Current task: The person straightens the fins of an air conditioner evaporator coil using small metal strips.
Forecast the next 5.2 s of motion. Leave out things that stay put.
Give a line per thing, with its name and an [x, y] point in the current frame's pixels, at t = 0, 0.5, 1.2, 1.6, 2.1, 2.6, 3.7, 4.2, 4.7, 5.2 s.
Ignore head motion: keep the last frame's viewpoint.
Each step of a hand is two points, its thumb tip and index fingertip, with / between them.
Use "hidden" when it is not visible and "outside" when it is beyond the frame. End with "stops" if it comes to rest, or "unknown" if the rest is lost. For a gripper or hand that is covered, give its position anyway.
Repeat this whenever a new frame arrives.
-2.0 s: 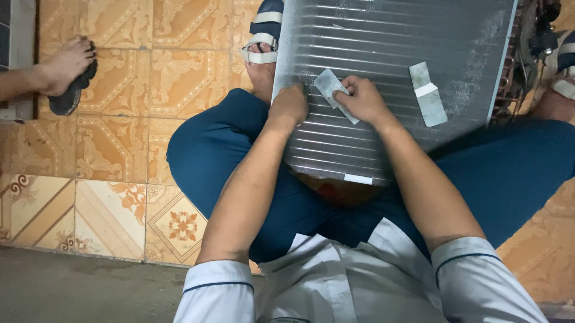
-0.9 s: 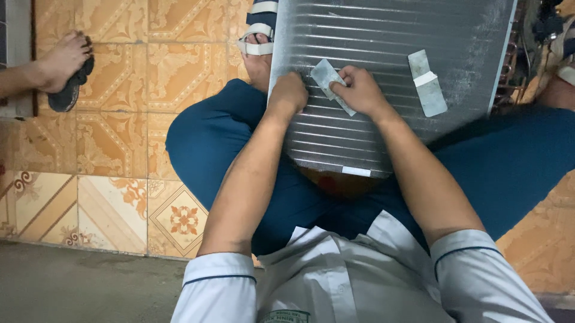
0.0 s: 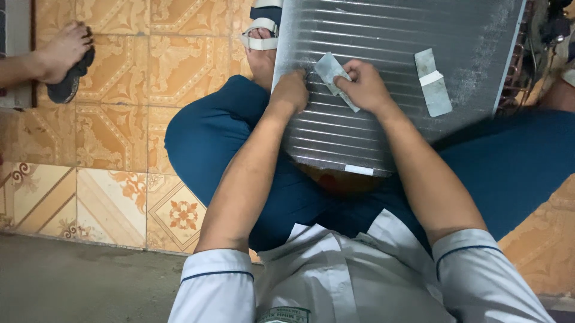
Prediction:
right hand: [337, 80]/[340, 77] [334, 82]/[338, 79] [336, 80]/[337, 79] [335, 82]/[335, 80] [332, 85]/[327, 69] stops

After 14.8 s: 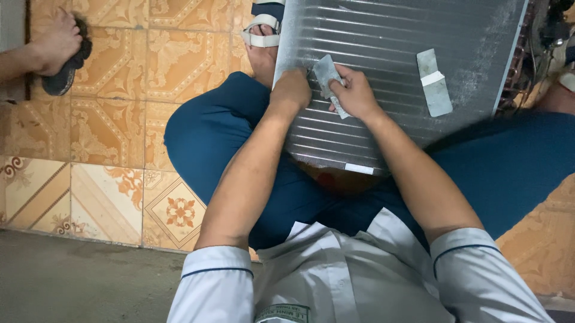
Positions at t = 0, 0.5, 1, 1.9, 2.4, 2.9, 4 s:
small flat metal strip: [331, 83] [329, 84] [334, 84] [332, 83] [332, 84] [333, 84] [349, 84]
left hand: [300, 84]/[303, 80] [302, 86]/[304, 80] [303, 85]/[303, 85] [302, 86]/[299, 86] [306, 86]/[303, 86] [302, 84]/[303, 85] [312, 84]/[304, 87]
right hand: [332, 83]/[328, 65] [331, 83]/[327, 65] [334, 79]/[332, 64] [334, 82]/[330, 66] [333, 82]/[329, 66] [333, 82]/[329, 66] [348, 82]/[346, 82]

